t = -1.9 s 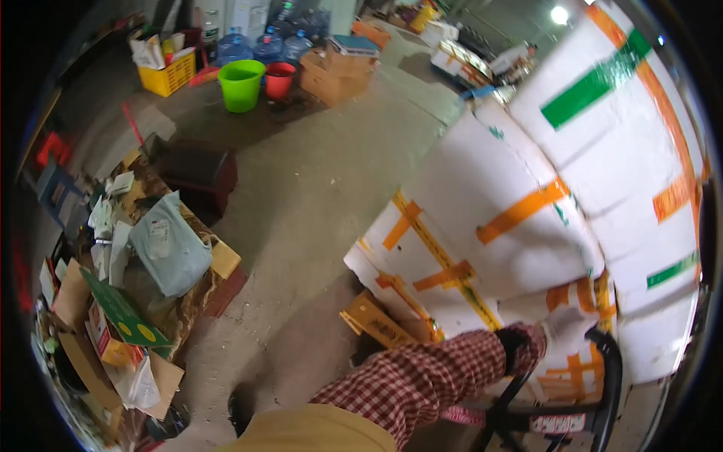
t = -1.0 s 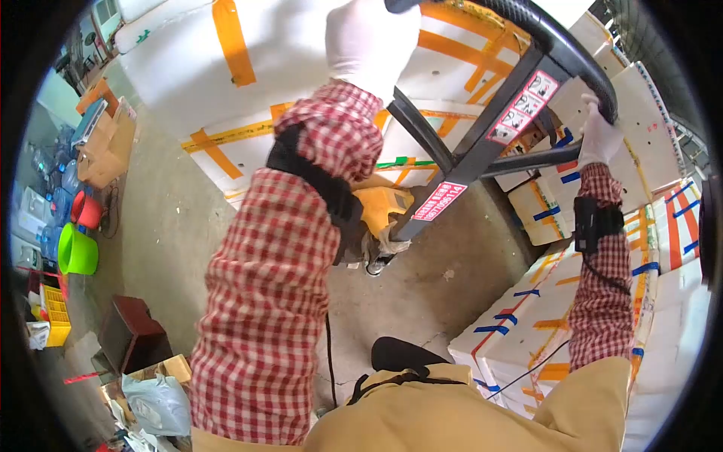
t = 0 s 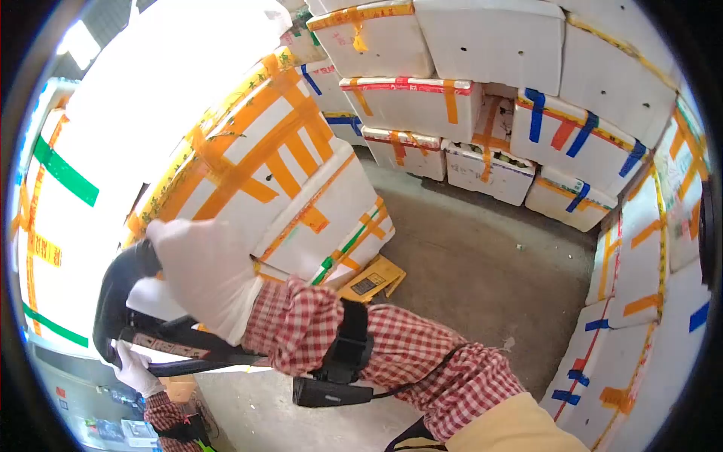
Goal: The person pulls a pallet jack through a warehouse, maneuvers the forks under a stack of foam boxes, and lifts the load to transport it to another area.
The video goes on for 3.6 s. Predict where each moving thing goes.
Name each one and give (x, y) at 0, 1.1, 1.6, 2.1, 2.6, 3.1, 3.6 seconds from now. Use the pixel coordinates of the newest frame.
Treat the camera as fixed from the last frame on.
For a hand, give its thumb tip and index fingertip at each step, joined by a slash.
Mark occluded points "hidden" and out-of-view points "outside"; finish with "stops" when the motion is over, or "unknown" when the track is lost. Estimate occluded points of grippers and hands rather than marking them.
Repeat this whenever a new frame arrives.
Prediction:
yellow pallet jack with black handle: (364, 285) (384, 236) (378, 184) (367, 180) (358, 222) (343, 211) (343, 166)
stack of white foam boxes with orange and green tape: (215, 192) (240, 180) (241, 154) (226, 165) (223, 216) (227, 214) (280, 169)
left hand: (120, 342)/(123, 341) (153, 377)/(166, 382) (200, 311)/(186, 320) (219, 317)/(207, 318) (216, 346)/(207, 357) (188, 308)/(193, 332) (240, 209)/(233, 221)
right hand: (155, 274)/(167, 253) (292, 129)/(287, 131) (311, 99)/(308, 98) (292, 105)/(287, 104) (269, 124)/(267, 126) (261, 132)/(257, 139) (260, 130)/(253, 132)

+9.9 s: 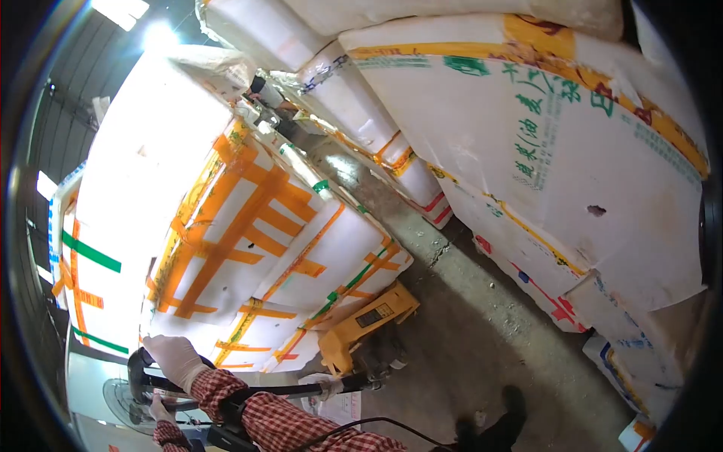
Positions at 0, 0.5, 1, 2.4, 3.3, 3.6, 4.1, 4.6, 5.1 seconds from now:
yellow pallet jack with black handle: (345, 339) (343, 338) (252, 402) (208, 432) outside outside outside outside hidden
stack of white foam boxes with orange and green tape: (215, 243) (210, 245) (197, 286) outside stops
left hand: (154, 391)/(158, 393) (153, 393)/(159, 400) (158, 383)/(160, 384) (162, 410)/(154, 403) outside outside unknown
right hand: (155, 349)/(153, 346) (161, 360)/(156, 354) (168, 333)/(169, 323) (179, 335)/(181, 331) outside unknown

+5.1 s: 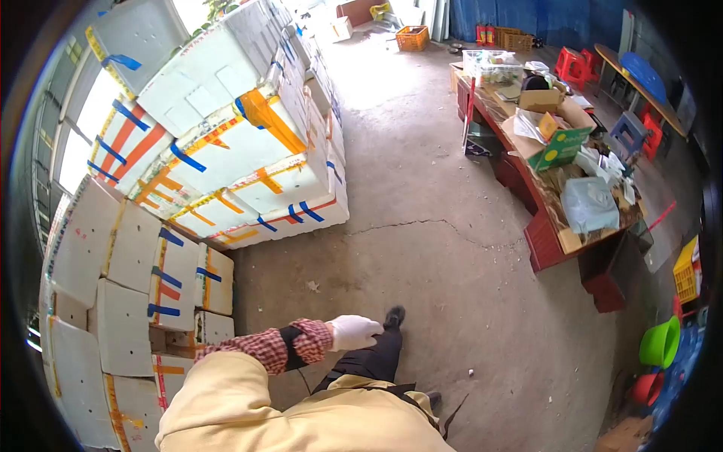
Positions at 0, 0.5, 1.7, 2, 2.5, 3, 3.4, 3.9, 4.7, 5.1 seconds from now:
yellow pallet jack with black handle: outside (534, 394) (494, 116) (449, 73) (402, 53) (399, 30) (393, 11) (380, 11) (374, 10) (391, 14)
left hand: (374, 342)/(382, 331) (395, 166)/(405, 160) (453, 55)/(464, 58) (438, 64)/(443, 65) (409, 50)/(409, 50) (401, 30)/(399, 30) (400, 12)/(399, 9) (395, 8)/(400, 1) (396, 6)/(407, 7) (424, 11)/(427, 7)
right hand: (510, 442)/(520, 441) (494, 377)/(499, 385) (422, 98)/(430, 102) (396, 75)/(398, 78) (375, 54)/(373, 55) (372, 33)/(373, 33) (359, 17)/(358, 14) (353, 14)/(350, 11) (359, 14)/(353, 9) (377, 12)/(371, 8)

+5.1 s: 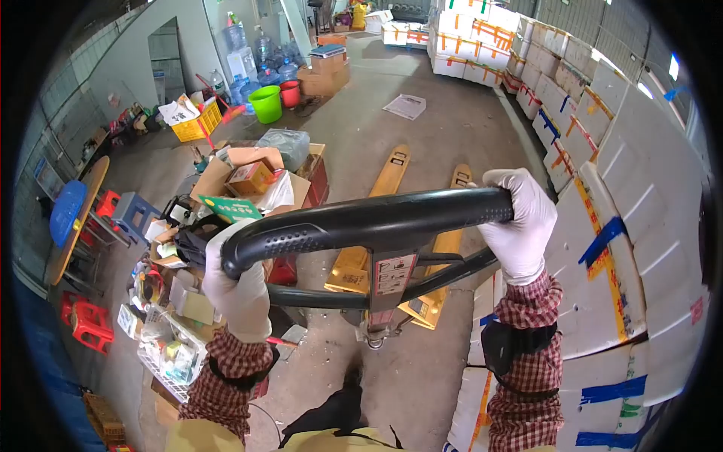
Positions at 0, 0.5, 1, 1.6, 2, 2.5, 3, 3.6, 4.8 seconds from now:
yellow pallet jack with black handle: (386, 282) (332, 150) (381, 76) (366, 51) (358, 41) (357, 34) (357, 25) (379, 22) (442, 27)
left hand: (256, 249)/(245, 227) (290, 111)/(286, 96) (331, 60)/(329, 51) (325, 32)/(322, 29) (321, 27)/(319, 24) (315, 23)/(315, 22) (330, 17)/(330, 15) (364, 11)/(364, 11) (452, 19)/(456, 17)
right hand: (473, 190)/(495, 185) (434, 103)/(434, 87) (421, 53)/(423, 43) (379, 26)/(382, 20) (365, 19)/(368, 15) (353, 16)/(355, 12) (359, 12)/(360, 9) (385, 8)/(385, 7) (453, 18)/(453, 15)

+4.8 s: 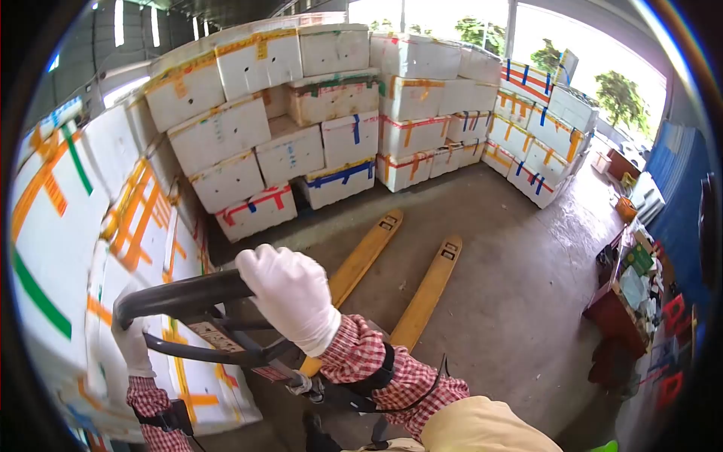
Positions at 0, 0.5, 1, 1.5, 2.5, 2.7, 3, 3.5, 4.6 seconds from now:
yellow pallet jack with black handle: (316, 367) (294, 210) (316, 145) (340, 112) (453, 107) (473, 107) (498, 115) (517, 117) (500, 138)
left hand: (136, 314)/(131, 287) (208, 171)/(210, 157) (267, 114)/(270, 106) (331, 91)/(336, 84) (456, 85)/(457, 84) (480, 86)/(480, 87) (504, 92)/(504, 91) (511, 98)/(511, 97) (461, 160)/(461, 159)
right hand: (254, 277)/(251, 261) (293, 150)/(296, 136) (320, 103)/(320, 101) (360, 94)/(361, 88) (481, 93)/(485, 89) (503, 94)/(507, 91) (527, 101)/(531, 99) (537, 106)/(539, 105) (477, 169)/(481, 169)

